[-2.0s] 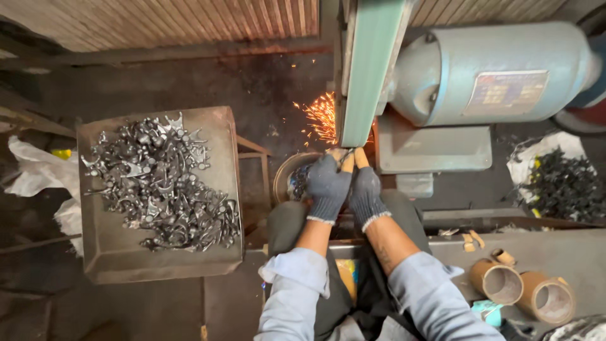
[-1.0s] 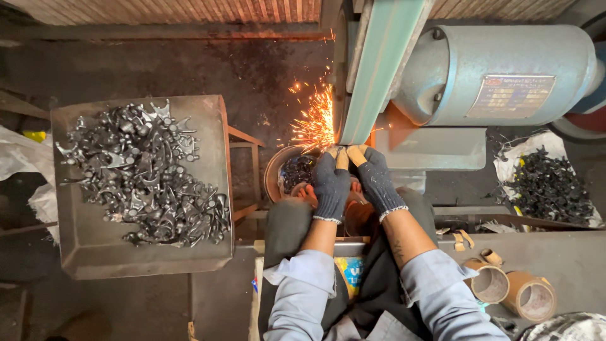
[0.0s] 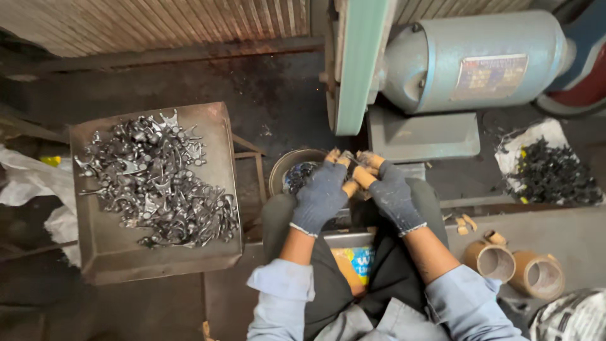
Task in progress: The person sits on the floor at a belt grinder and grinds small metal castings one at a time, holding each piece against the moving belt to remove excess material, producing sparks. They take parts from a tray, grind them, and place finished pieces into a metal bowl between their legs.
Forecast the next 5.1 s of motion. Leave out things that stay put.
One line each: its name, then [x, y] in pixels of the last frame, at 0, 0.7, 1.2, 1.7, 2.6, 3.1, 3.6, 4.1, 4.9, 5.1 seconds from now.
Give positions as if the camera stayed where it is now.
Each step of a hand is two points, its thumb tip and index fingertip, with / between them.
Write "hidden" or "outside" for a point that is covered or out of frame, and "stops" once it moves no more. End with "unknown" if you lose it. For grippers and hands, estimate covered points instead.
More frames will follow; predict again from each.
small forked metal casting: [349, 157] [344, 149] [353, 182] [344, 149] [340, 146] [366, 139] [340, 162] hidden hidden hidden
left hand: [355, 178]/[349, 153] [346, 154]/[353, 149] [367, 200]/[352, 168] [343, 151]/[350, 151] [352, 170]/[354, 163] [361, 154]/[367, 162] [344, 173]/[328, 152] [399, 253]/[387, 223] outside/[382, 298] outside/[381, 305]
right hand: [356, 171]/[357, 159] [338, 159]/[337, 156] [355, 182]/[343, 175] [340, 166]/[339, 147] [344, 153]/[338, 153] [372, 139]/[365, 139] [374, 176]/[383, 151] [379, 248]/[380, 214] [396, 323]/[384, 278] [395, 337]/[381, 291]

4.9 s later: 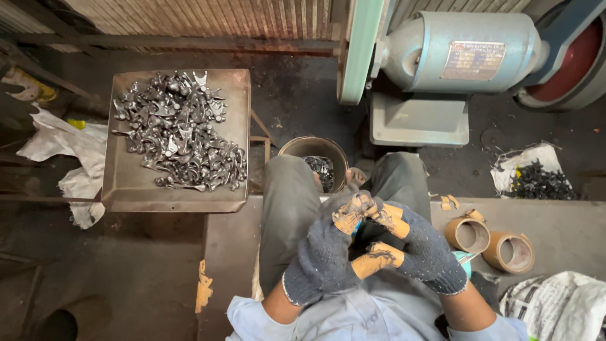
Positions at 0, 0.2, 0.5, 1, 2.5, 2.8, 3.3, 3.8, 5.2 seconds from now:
small forked metal casting: hidden hidden hidden hidden hidden hidden hidden [239, 150] [351, 123]
left hand: [386, 256]/[363, 199] [386, 262]/[361, 203] [384, 266]/[365, 214] [389, 274]/[366, 217] [393, 291]/[374, 223] [383, 265]/[357, 211] [237, 163]/[227, 148] [239, 158]/[235, 146] [351, 126]/[354, 127]
right hand: [374, 251]/[368, 213] [371, 256]/[364, 218] [374, 263]/[364, 238] [380, 262]/[370, 229] [424, 288]/[372, 248] [394, 277]/[369, 225] [344, 197]/[338, 192] [326, 194]/[323, 184] [360, 123]/[354, 126]

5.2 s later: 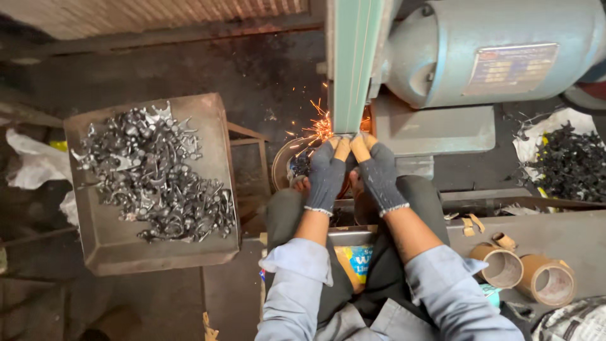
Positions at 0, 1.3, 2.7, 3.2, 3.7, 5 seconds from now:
small forked metal casting: [348, 136] [343, 139] [348, 137] [366, 134] [359, 174] [357, 163]
left hand: [350, 141]/[353, 139] [346, 150]/[338, 150] [352, 142]/[349, 143] [367, 142]/[363, 141] [359, 194]/[357, 161] [364, 182]/[366, 167]
right hand: [360, 140]/[353, 139] [353, 133]/[341, 138] [360, 137]/[353, 145] [377, 137]/[370, 148] [359, 192]/[360, 161] [362, 185]/[351, 161]

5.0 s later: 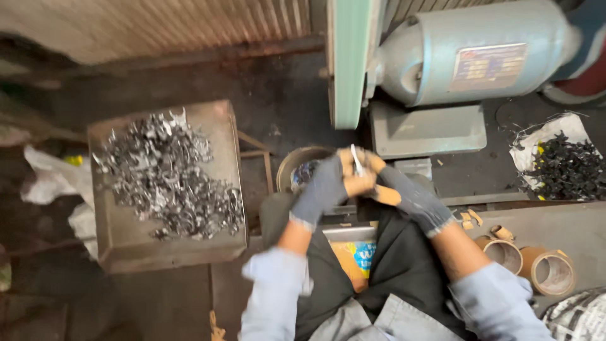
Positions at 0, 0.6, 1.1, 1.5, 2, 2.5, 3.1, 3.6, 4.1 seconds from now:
small forked metal casting: [357, 161] [356, 163] [345, 141] [364, 130] hidden hidden hidden hidden hidden
small forked metal casting: hidden hidden hidden hidden hidden hidden [245, 158] [340, 174] [340, 148]
left hand: [364, 179]/[366, 165] [358, 185]/[361, 158] [353, 159]/[352, 159] [370, 135]/[378, 138] [217, 193]/[219, 192] [217, 191]/[198, 180] [250, 165]/[231, 152] [346, 182]/[338, 180] [340, 152]/[342, 150]
right hand: [362, 179]/[352, 159] [355, 161]/[349, 154] [351, 139]/[347, 145] [375, 120]/[372, 122] [341, 181]/[339, 167] [315, 213]/[315, 196] [308, 199]/[308, 183] [349, 170]/[339, 180] [347, 146]/[340, 149]

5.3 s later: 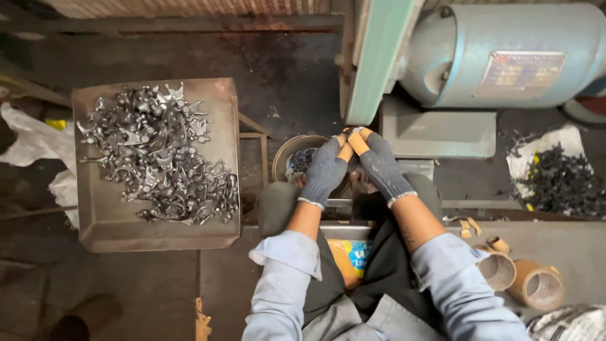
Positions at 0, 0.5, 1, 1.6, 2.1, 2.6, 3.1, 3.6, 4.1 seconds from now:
small forked metal casting: [347, 133] [355, 134] [365, 135] [356, 132] [360, 133] [365, 148] [360, 140] [364, 161] [366, 166]
left hand: [349, 147]/[344, 141] [359, 148]/[354, 144] [355, 143]/[365, 144] [352, 136]/[352, 134] [359, 138]/[356, 138] [365, 160]/[362, 145] [364, 155]/[369, 142] [353, 181]/[359, 151] [369, 187]/[369, 158]
right hand: [353, 136]/[349, 138] [364, 131]/[354, 133] [360, 137]/[360, 135] [363, 133]/[355, 139] [369, 134]/[360, 138] [370, 156]/[370, 146] [356, 159]/[353, 139] [354, 178]/[362, 148] [371, 183]/[359, 159]

